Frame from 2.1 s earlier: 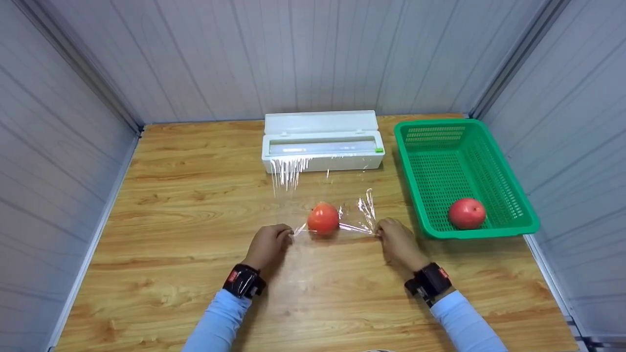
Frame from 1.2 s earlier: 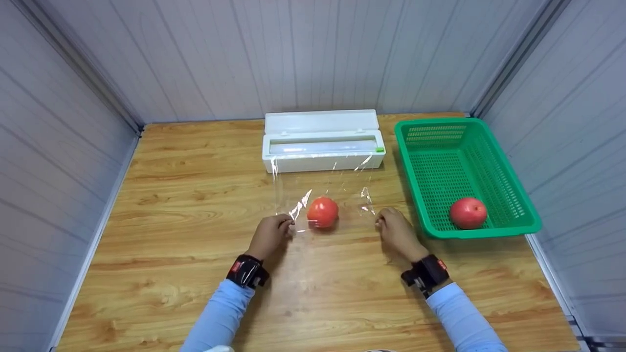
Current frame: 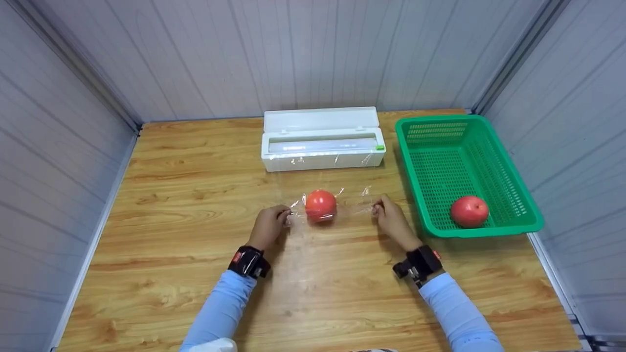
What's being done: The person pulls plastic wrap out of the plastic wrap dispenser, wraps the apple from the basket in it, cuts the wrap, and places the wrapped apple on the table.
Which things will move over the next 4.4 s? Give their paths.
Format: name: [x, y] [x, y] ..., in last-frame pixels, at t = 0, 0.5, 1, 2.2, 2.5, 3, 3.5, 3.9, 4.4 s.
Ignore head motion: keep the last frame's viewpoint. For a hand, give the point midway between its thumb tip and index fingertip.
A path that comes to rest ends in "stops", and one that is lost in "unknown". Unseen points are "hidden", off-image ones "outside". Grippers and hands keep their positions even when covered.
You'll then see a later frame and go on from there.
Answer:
red apple: [321, 206] [321, 204] [320, 201] [321, 193] stops
left hand: [288, 211] [288, 207] [287, 203] [287, 190] [288, 187] [289, 186] stops
right hand: [372, 204] [372, 200] [369, 195] [368, 183] stops

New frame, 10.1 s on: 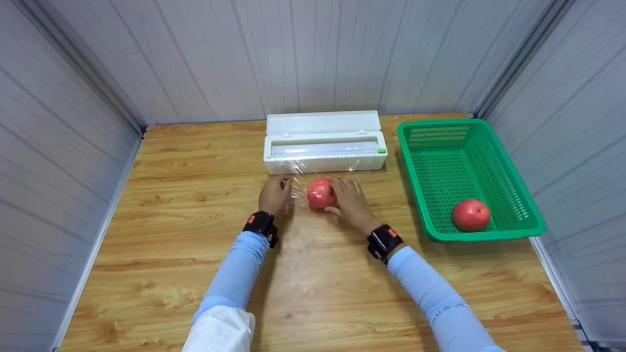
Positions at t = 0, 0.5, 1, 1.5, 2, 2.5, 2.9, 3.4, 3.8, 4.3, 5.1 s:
red apple: [322, 194] [326, 192] [330, 191] [331, 187] [334, 184] stops
clear plastic wrap sheet: [319, 184] [319, 182] [319, 178] [317, 175] [323, 172] [330, 171] [336, 172] [338, 172] [333, 159] stops
left hand: [287, 179] [288, 173] [323, 192] [331, 188] [333, 179] [335, 177] [338, 181] [341, 177] [344, 153] [352, 141] [364, 148]
right hand: [324, 194] [329, 191] [332, 189] [335, 185] [338, 178] [348, 173] [358, 166] [373, 161] [376, 153] [371, 154] [371, 157]

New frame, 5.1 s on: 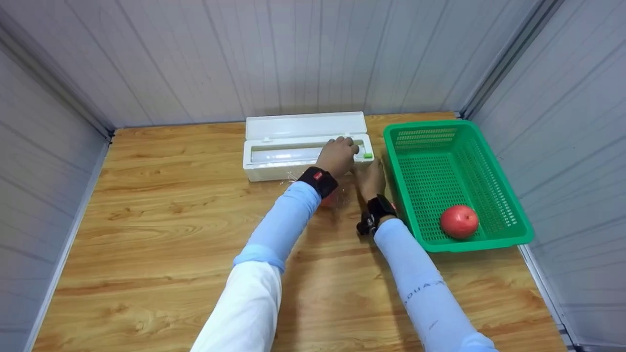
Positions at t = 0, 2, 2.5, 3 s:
right hand: [357, 161] [347, 151] [345, 154] [364, 164]

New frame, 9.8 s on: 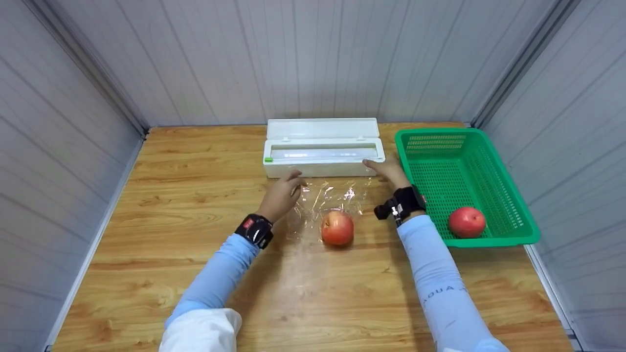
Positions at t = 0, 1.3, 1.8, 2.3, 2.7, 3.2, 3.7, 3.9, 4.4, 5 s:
red apple: [337, 228] [340, 230] [340, 232] [332, 214] [336, 218] [337, 221] [332, 221] [334, 222] [339, 222] [339, 221]
clear plastic wrap sheet: [326, 204] [328, 197] [327, 198] [331, 199] [335, 199] [336, 202] stops
left hand: [300, 185] [337, 223] [342, 229] [331, 209] [336, 215] [339, 216] [334, 214] [334, 218] [343, 217] [340, 212]
right hand: [375, 155] [345, 204] [345, 210] [350, 217] [353, 222] [357, 227] [364, 230] [363, 231] [359, 229] [351, 217]

